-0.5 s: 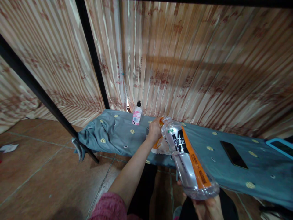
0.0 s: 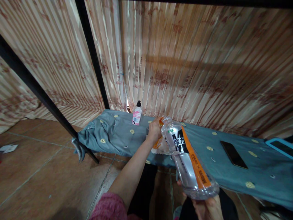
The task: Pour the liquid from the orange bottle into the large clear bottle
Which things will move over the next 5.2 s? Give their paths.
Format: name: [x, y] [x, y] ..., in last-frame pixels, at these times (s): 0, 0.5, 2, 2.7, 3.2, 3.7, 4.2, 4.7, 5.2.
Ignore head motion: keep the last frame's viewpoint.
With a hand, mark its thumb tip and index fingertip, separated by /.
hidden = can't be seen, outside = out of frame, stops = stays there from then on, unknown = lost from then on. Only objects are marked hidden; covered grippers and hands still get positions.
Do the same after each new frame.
right hand: [203, 187]/[199, 167] [203, 187]/[197, 169] [208, 192]/[198, 170] [203, 185]/[198, 168] [205, 189]/[199, 170] [202, 187]/[199, 170] [202, 188]/[199, 169] [200, 188]/[198, 170] [201, 184]/[198, 168]

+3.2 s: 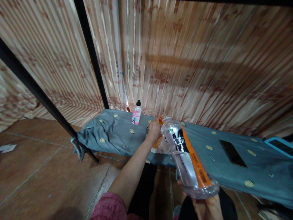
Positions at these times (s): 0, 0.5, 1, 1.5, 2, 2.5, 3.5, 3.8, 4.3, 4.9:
right hand: [205, 189]/[199, 169] [202, 187]/[199, 169] [202, 187]/[199, 169] [200, 187]/[198, 169] [201, 184]/[197, 167] [200, 183]/[198, 166] [200, 186]/[197, 170] [203, 186]/[198, 168] [199, 186]/[197, 169] [202, 189]/[199, 172]

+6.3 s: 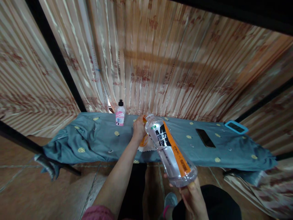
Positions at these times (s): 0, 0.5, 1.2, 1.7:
right hand: [186, 178]/[184, 162] [185, 179]/[182, 166] [189, 179]/[186, 169] [188, 180]/[181, 169]

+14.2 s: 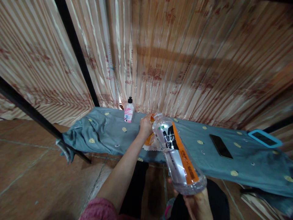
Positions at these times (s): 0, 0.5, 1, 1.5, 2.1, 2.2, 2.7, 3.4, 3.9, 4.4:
right hand: [189, 182]/[188, 167] [187, 181]/[186, 166] [188, 182]/[187, 167] [195, 190]/[192, 173] [195, 189]/[188, 174] [194, 188]/[187, 173] [197, 187]/[189, 168] [193, 184]/[189, 169] [193, 185]/[188, 170] [195, 185]/[190, 171]

